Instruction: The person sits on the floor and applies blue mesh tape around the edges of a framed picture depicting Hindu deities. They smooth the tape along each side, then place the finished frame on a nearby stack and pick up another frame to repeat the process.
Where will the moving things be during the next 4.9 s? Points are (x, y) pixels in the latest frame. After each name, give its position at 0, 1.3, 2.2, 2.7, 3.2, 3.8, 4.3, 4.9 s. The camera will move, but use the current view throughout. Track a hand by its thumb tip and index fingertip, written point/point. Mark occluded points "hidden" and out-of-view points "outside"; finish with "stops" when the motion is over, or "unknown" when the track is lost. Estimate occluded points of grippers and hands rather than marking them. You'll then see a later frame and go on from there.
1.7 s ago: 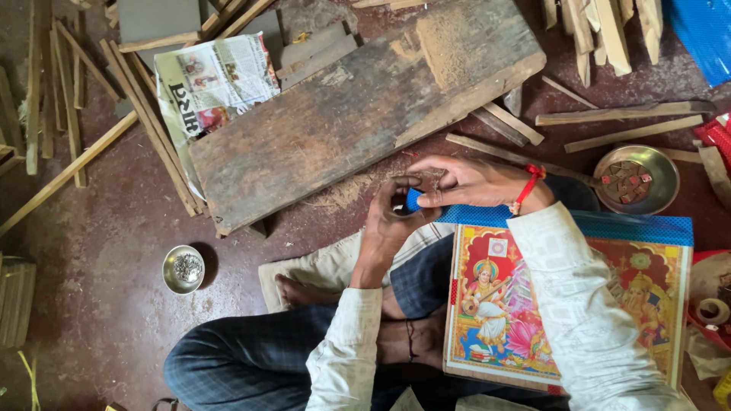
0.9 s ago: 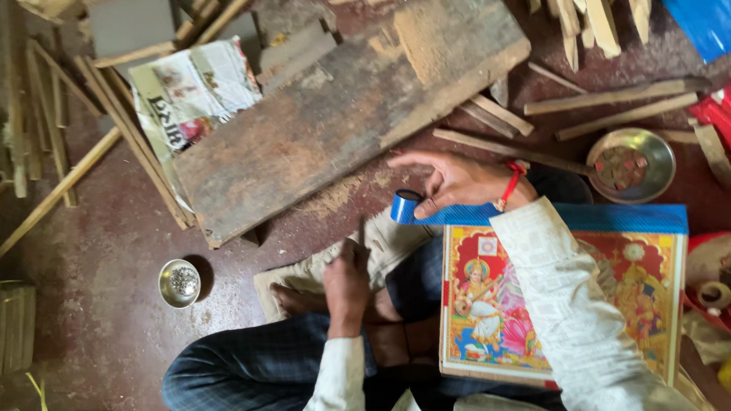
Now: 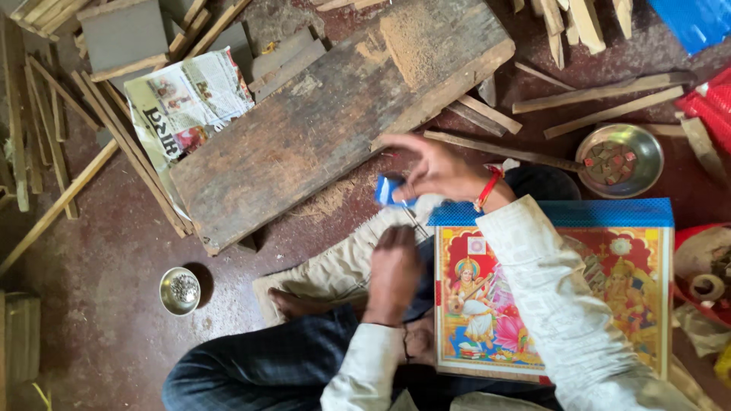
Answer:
blue tape roll: (391, 191) (305, 173) (313, 168) stops
framed picture of Hindu deities: (552, 292) (552, 292) (548, 297) (548, 298) (542, 293) (554, 300) (562, 348) (578, 362)
thin grey cutting blade: (409, 217) (390, 241) stops
left hand: (409, 248)/(408, 236) (315, 182)/(299, 170) (423, 211)/(434, 229) (418, 209)/(436, 220) (464, 215)/(456, 218) (463, 230)/(464, 230) (437, 313)/(434, 297) (429, 305)/(397, 263)
right hand: (403, 209)/(384, 148) (380, 171)/(378, 129) (385, 158)/(383, 122) (390, 147)/(390, 114) (625, 160)/(624, 136) (674, 227)/(664, 225) (724, 334)/(711, 312) (730, 339)/outside

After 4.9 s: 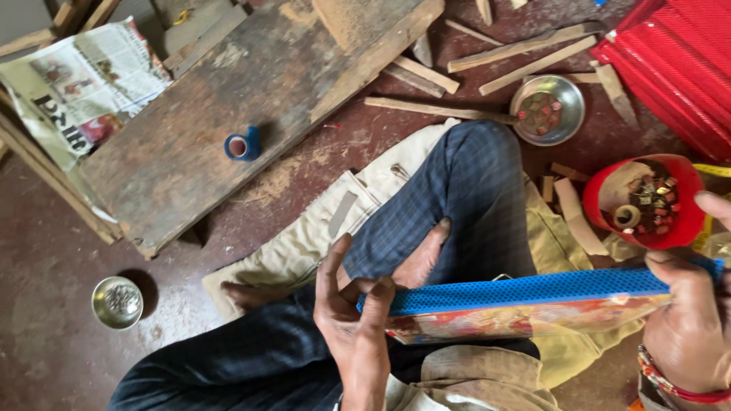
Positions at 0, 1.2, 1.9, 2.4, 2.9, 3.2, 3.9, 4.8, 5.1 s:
framed picture of Hindu deities: (531, 306) (524, 310) (547, 307) (550, 308) (547, 309) (539, 307) (532, 298) (510, 291) (507, 287)
left hand: (384, 282)/(346, 244) (375, 302)/(376, 268) (477, 322)/(490, 273) (544, 319)/(494, 250) (561, 314)/(542, 278) (600, 317)/(538, 256) (652, 278)/(586, 262) (610, 285)/(638, 229) (466, 287)/(489, 251)
right hand: (658, 261)/(685, 233) (667, 251)/(672, 203) (693, 259)/(699, 202) (701, 264)/(703, 204) (697, 261)/(692, 204) (687, 246)/(640, 225) (696, 241)/(631, 232) (653, 233)/(627, 215) (647, 226)/(613, 218)

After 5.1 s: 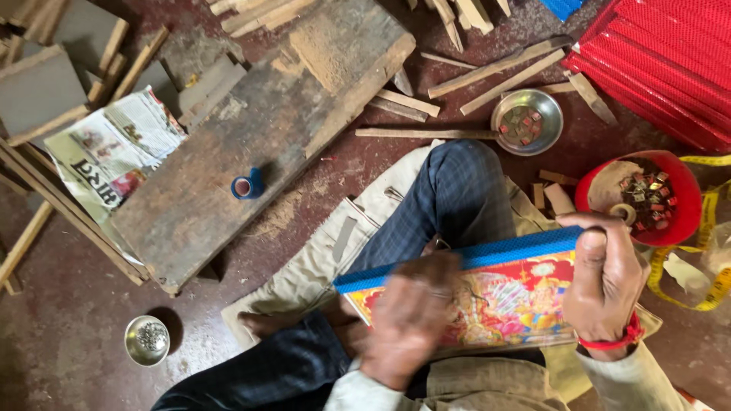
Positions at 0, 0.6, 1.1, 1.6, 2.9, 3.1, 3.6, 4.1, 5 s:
blue tape roll: (246, 186) (246, 186) (246, 186) (246, 186) (241, 191) (254, 190) (379, 253) (345, 219) (351, 183)
framed picture of Hindu deities: (474, 295) (452, 282) (453, 278) (472, 216) (487, 273) (475, 262) stops
left hand: (440, 297)/(452, 261) (331, 254)/(338, 245) (336, 244)/(341, 238) (344, 277)/(353, 281) (257, 199)/(238, 189) (270, 198)/(261, 188) (391, 277)/(388, 253) (374, 234)/(368, 226) (371, 191)/(360, 195)
right hand: (596, 227)/(571, 222) (547, 183)/(522, 182) (579, 259)/(566, 239) (614, 160)/(600, 143) (540, 153)/(525, 152) (536, 147)/(536, 129) (410, 251)/(399, 204) (499, 176)/(539, 123) (545, 136)/(595, 93)

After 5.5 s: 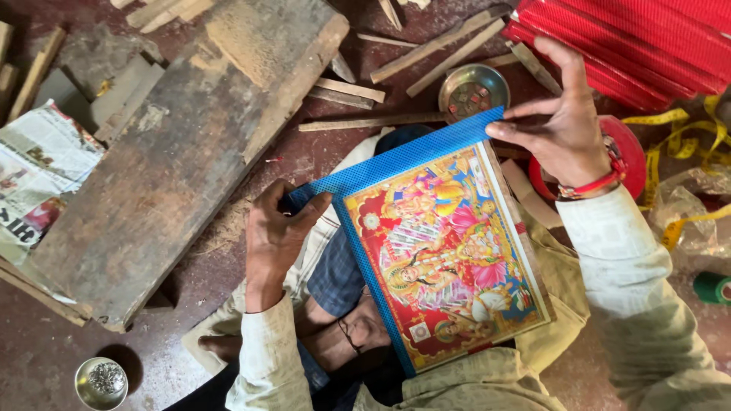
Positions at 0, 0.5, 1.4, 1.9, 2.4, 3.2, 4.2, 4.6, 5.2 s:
blue tape roll: (297, 200) (297, 203) (300, 202) (299, 210) (304, 207) (312, 201) (301, 215) (293, 220) (294, 217)
framed picture of Hindu deities: (443, 249) (443, 249) (443, 249) (443, 249) (443, 257) (447, 258) (428, 279) stops
left hand: (328, 199)/(301, 214) (332, 199)/(308, 213) (334, 202)/(312, 207) (333, 208)/(314, 213) (325, 209)/(313, 208) (326, 204)/(315, 204) (323, 212)/(312, 210) stops
right hand: (496, 129)/(543, 48) (487, 131)/(545, 46) (486, 134)/(536, 45) (494, 140)/(524, 63) (499, 139)/(520, 74) (492, 136)/(471, 126) (463, 105)/(460, 84) (285, 165)/(269, 129) (334, 152)/(330, 141)

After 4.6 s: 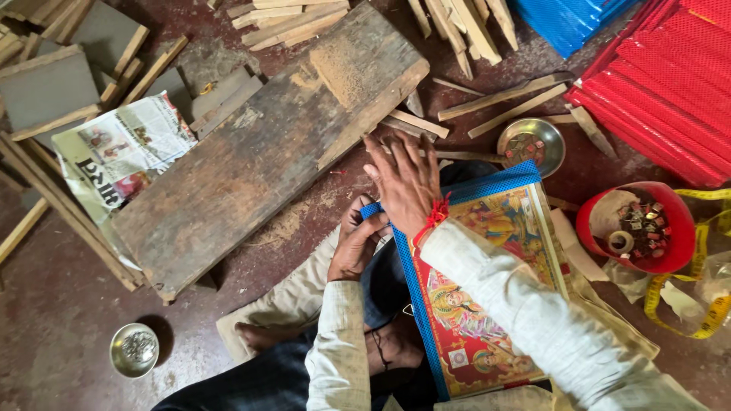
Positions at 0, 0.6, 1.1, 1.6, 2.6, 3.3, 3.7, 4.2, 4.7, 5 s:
blue tape roll: (370, 211) (373, 209) (371, 211) (375, 215) (370, 218) (366, 214) (359, 208) (358, 201) (345, 179) (257, 187)
thin grey cutting blade: hidden hidden hidden hidden (330, 259) (377, 226) (365, 275) (354, 271) (343, 267) (343, 267)
left hand: (383, 213)/(372, 210) (387, 213)/(376, 210) (385, 216)/(374, 212) (367, 217)/(370, 206) (360, 257)/(334, 243) (388, 237)/(384, 201) (365, 279)/(369, 253) (358, 229)/(329, 198) (358, 190)/(346, 179) (277, 192)/(265, 191)
right hand: (371, 164)/(370, 130) (410, 163)/(409, 153) (493, 131)/(511, 123) (391, 219)/(368, 186) (374, 220)/(344, 181) (380, 216)/(341, 167) (370, 205)/(344, 161) (374, 204)/(338, 146) (428, 177)/(400, 101) (542, 192)/(582, 109)

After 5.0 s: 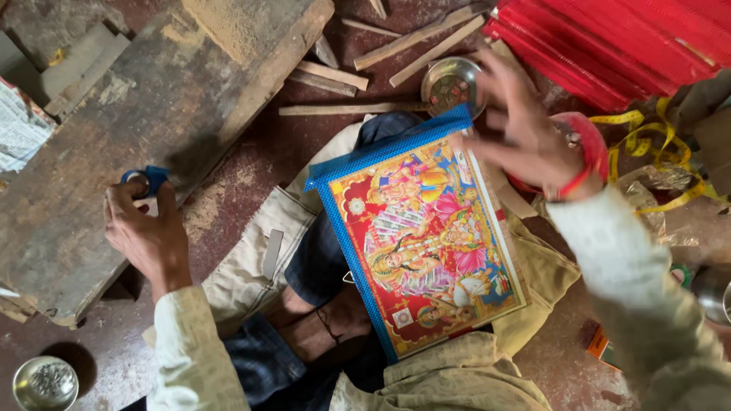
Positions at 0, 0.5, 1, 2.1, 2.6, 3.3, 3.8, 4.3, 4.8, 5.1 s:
blue tape roll: (142, 183) (149, 176) stops
framed picture of Hindu deities: (419, 237) (424, 232) (425, 231) (422, 229) (422, 222) (388, 221) (379, 209) (381, 212) (379, 238) (398, 230)
left hand: (165, 187)/(147, 189) (171, 189)/(144, 180) (320, 179)/(322, 182) (312, 181)/(321, 180) (305, 188)/(317, 177) (283, 134)/(305, 148) (276, 134)/(295, 125) (277, 138)/(297, 130) (276, 196)/(291, 190) (266, 241)/(271, 228)
right hand: (454, 145)/(484, 48) (456, 178)/(462, 143) (452, 149)/(461, 146) (450, 148)/(456, 141) (452, 146)/(456, 134) (461, 101)/(473, 56) (397, 214)/(393, 185) (389, 223)/(385, 187) (484, 95)/(466, 83) (499, 110)/(486, 119)

